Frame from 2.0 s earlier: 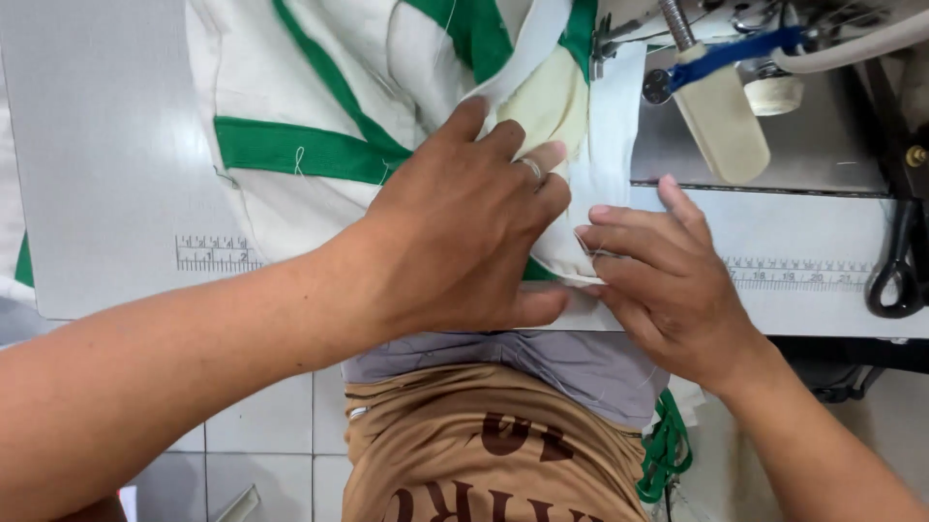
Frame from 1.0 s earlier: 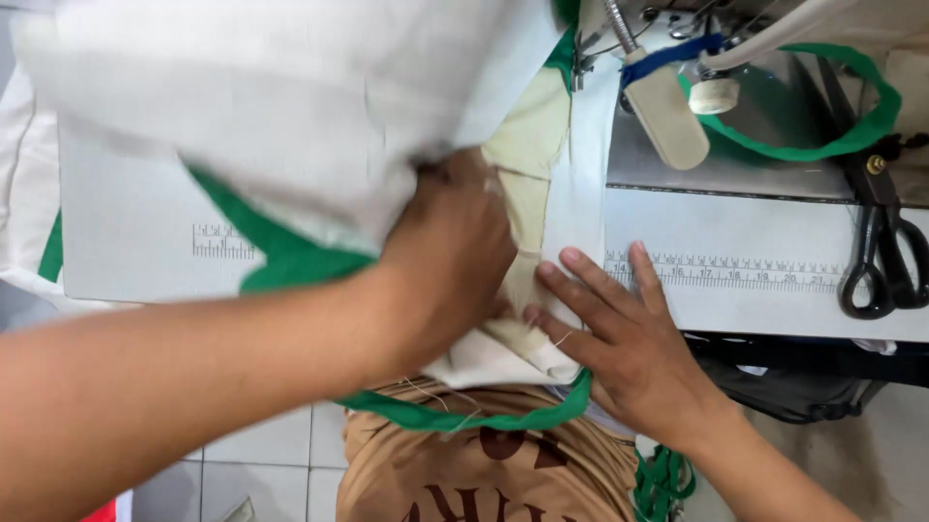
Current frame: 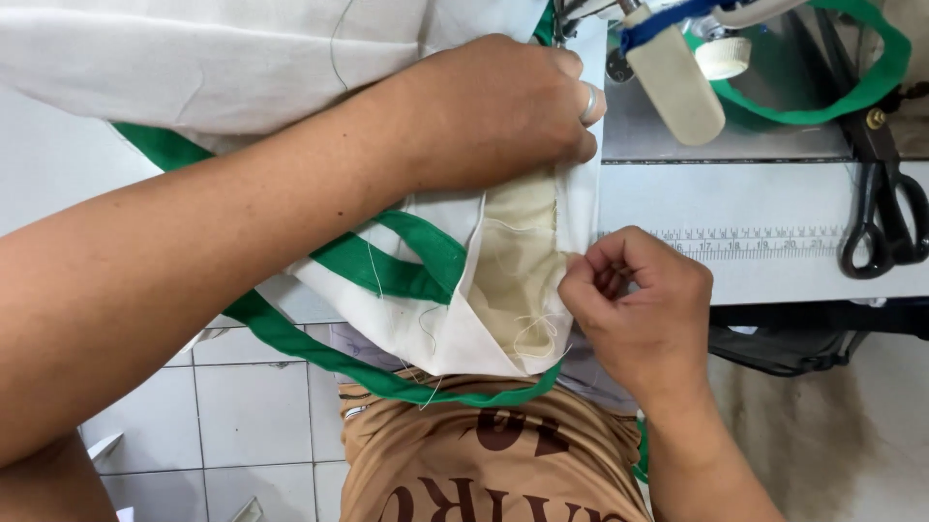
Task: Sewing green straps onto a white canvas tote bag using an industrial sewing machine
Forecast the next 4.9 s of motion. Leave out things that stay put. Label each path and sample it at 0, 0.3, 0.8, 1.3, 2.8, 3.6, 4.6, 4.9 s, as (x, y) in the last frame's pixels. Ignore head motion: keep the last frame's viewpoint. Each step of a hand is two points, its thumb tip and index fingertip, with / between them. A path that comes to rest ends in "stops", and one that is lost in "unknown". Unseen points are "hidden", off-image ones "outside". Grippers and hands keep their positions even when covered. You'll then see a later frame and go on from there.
white canvas tote bag with green straps: (363, 130) (352, 136) (352, 137) (352, 143) (346, 130) (342, 112) (340, 107) (340, 101)
left hand: (529, 121)/(538, 153) (547, 140)/(538, 164) (580, 162)/(547, 172) (527, 207)/(516, 210) (530, 231)/(543, 134) (531, 210)/(547, 110) (539, 202)/(549, 98) (541, 195)/(533, 96)
right hand: (580, 266)/(591, 286) (589, 263)/(603, 283) (592, 244)/(581, 224) (569, 235)/(551, 213) (564, 173)/(571, 99) (571, 141)/(575, 63) (572, 123)/(579, 44) (575, 117)/(577, 41)

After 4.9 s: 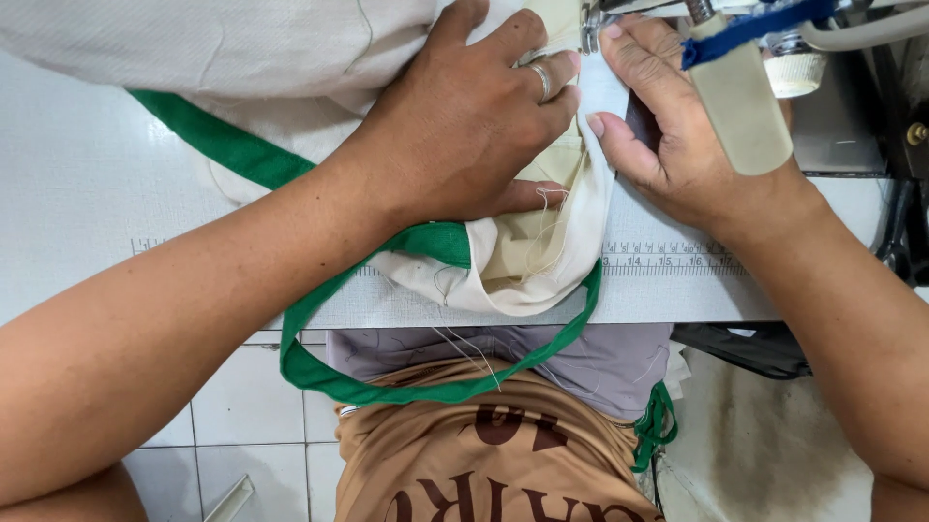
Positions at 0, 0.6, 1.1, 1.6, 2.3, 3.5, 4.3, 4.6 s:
white canvas tote bag with green straps: (341, 87) (330, 69) (354, 49) (337, 174) (349, 212) (350, 229) (333, 212) (374, 230)
left hand: (557, 198)/(555, 90) (554, 196)/(550, 96) (414, 170)/(418, 85) (558, 273)/(549, 265) (587, 313)/(521, 317) (601, 348)/(593, 361) (621, 315)/(632, 296) (594, 155)/(558, 164)
right hand: (598, 115)/(608, 30) (608, 115)/(620, 26) (512, 333)/(521, 253) (536, 424)/(524, 398) (643, 339)/(642, 318) (577, 257)/(606, 257) (631, 277)/(608, 266) (599, 273)/(596, 257)

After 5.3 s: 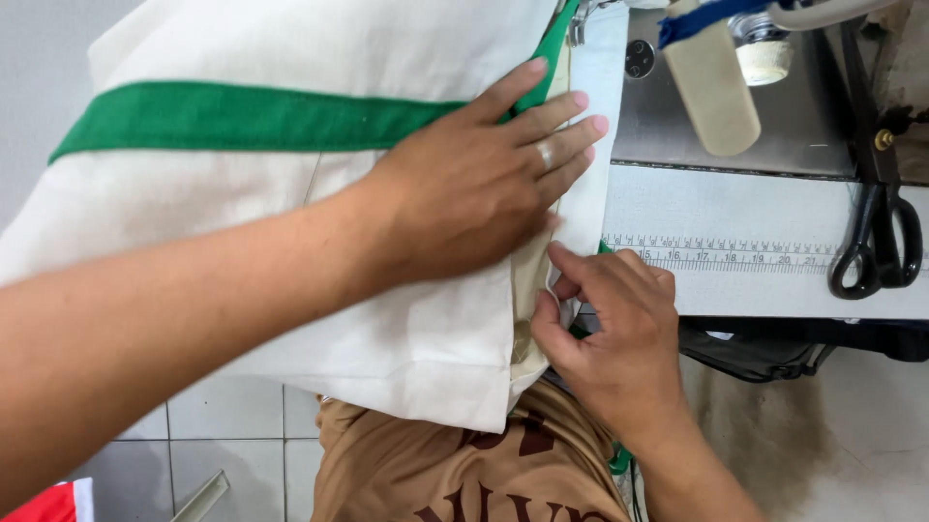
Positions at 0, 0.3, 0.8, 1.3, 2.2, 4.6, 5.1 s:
white canvas tote bag with green straps: (334, 188) (333, 205) (310, 189) (308, 185) (324, 165) (239, 50) (164, 101)
left hand: (558, 226)/(587, 153) (563, 237)/(576, 150) (543, 230)/(562, 139) (529, 248)/(555, 144) (548, 225)/(566, 107) (419, 116)/outside (390, 225)/(411, 90)
right hand: (549, 298)/(546, 259) (573, 293)/(561, 278) (556, 209)/(574, 131) (565, 190)/(580, 96) (583, 167)/(600, 49) unknown

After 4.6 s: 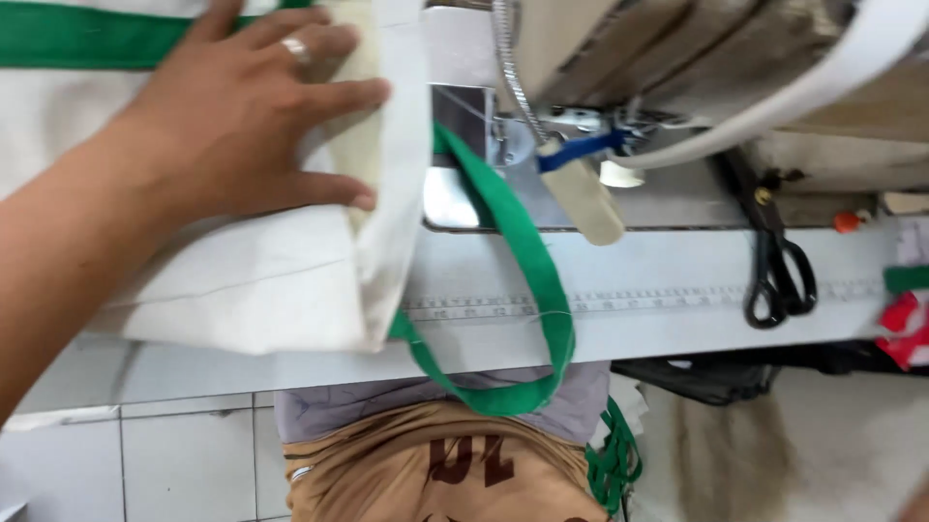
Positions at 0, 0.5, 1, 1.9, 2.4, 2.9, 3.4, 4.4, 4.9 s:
white canvas tote bag with green straps: (203, 167) (137, 222) (62, 329) (79, 272) (70, 281) (114, 250) (175, 262) (14, 206) outside
large black scissors: (764, 203) (764, 203) (725, 264) (499, 248) (519, 272) (509, 371) (422, 340) (681, 213) (681, 213)
left hand: (368, 205)/(387, 89) (346, 304)/(357, 188) (257, 217)/(295, 195) (460, 122)/(381, 169) (433, 158)/(360, 163) (353, 219)/(327, 252) (346, 235)/(351, 246) (157, 242)/(166, 257) outside

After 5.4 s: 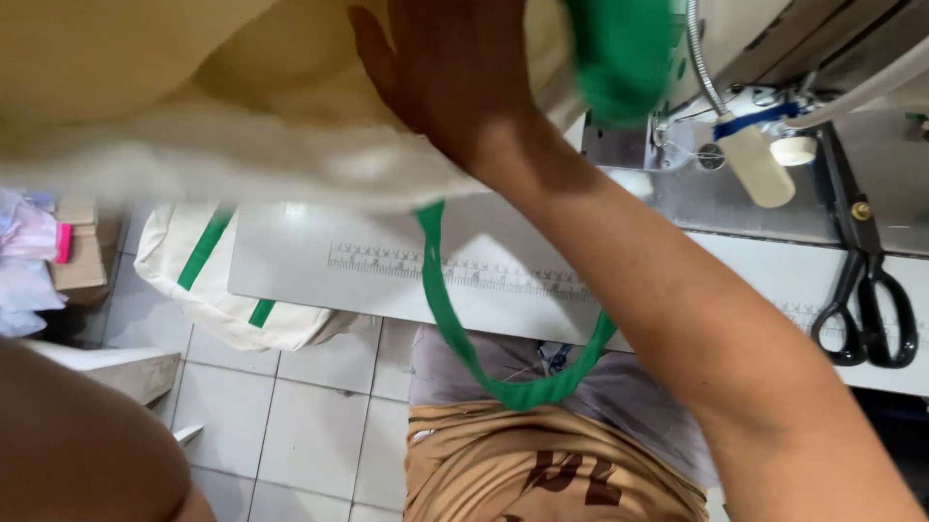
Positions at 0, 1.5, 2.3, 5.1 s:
white canvas tote bag with green straps: (290, 87) (406, 188) (411, 190) (429, 211)

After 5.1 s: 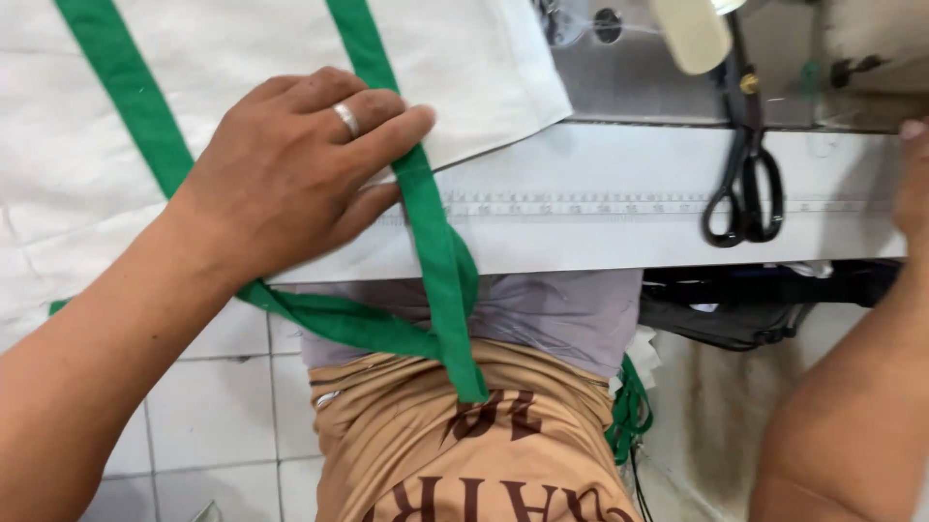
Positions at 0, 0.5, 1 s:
white canvas tote bag with green straps: (247, 94) (218, 114) (190, 134)

